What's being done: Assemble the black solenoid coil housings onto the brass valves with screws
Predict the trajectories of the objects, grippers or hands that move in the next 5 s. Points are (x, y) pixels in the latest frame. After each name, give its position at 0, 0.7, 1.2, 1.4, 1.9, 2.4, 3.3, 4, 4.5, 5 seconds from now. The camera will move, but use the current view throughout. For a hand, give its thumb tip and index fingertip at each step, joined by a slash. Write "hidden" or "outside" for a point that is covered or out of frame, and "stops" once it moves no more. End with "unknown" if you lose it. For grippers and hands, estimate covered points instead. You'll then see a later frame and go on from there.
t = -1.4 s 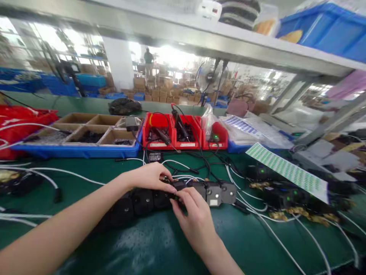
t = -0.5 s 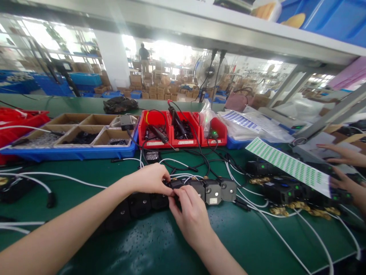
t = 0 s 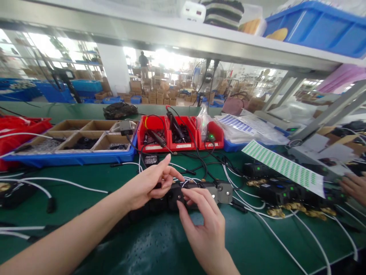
small black plastic cap: hidden (193, 236) (197, 211) (190, 187) (190, 186) (189, 186) (190, 183) (190, 184) stops
left hand: (177, 160)/(182, 183) (191, 185)/(184, 190) unknown
right hand: (184, 202)/(181, 193) (198, 233)/(195, 239) (196, 214)/(192, 211) (192, 197)/(189, 194) (191, 196)/(187, 192) (190, 194)/(187, 197) (190, 196)/(188, 197) (190, 199)/(187, 198) (191, 194)/(189, 198) (192, 195)/(191, 201)

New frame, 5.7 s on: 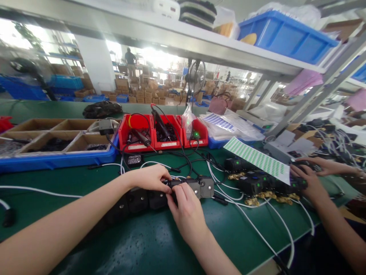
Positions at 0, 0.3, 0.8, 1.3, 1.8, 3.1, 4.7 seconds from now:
small black plastic cap: hidden hidden hidden hidden (198, 187) (192, 181) hidden
left hand: (173, 193)/(168, 191) (182, 175)/(174, 184) (191, 197)/(195, 214) (201, 200)/(202, 215) (192, 169)/(187, 175) (190, 189)/(190, 178) (211, 196)/(210, 205)
right hand: (172, 193)/(170, 195) (188, 196)/(187, 190) (185, 231)/(175, 231) (195, 234)/(189, 240) (202, 191)/(198, 192) (193, 189)/(188, 191) (215, 222)/(211, 215)

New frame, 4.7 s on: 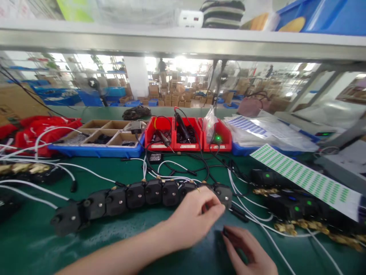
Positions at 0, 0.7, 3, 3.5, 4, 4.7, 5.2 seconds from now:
small black plastic cap: (224, 231) (222, 185) hidden hidden hidden hidden hidden
left hand: (222, 205)/(219, 214) (217, 191)/(224, 184) (83, 228)/(99, 195) (65, 226)/(68, 205) outside/(40, 252) (18, 274)/outside outside
right hand: (226, 234)/(223, 226) (223, 192)/(218, 189) (146, 163)/(149, 156) (146, 162)/(150, 157) (70, 233)/(60, 243) outside unknown

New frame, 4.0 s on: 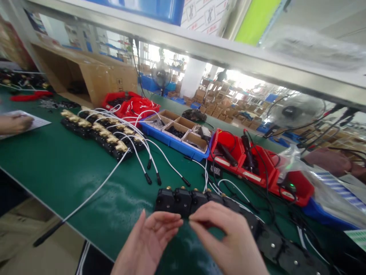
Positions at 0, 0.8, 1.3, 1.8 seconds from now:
left hand: (145, 209)/(170, 218) (137, 219)/(150, 233) (126, 216)/(144, 232) (135, 213)/(144, 222)
right hand: (193, 216)/(189, 221) (120, 255)/(109, 261) unknown

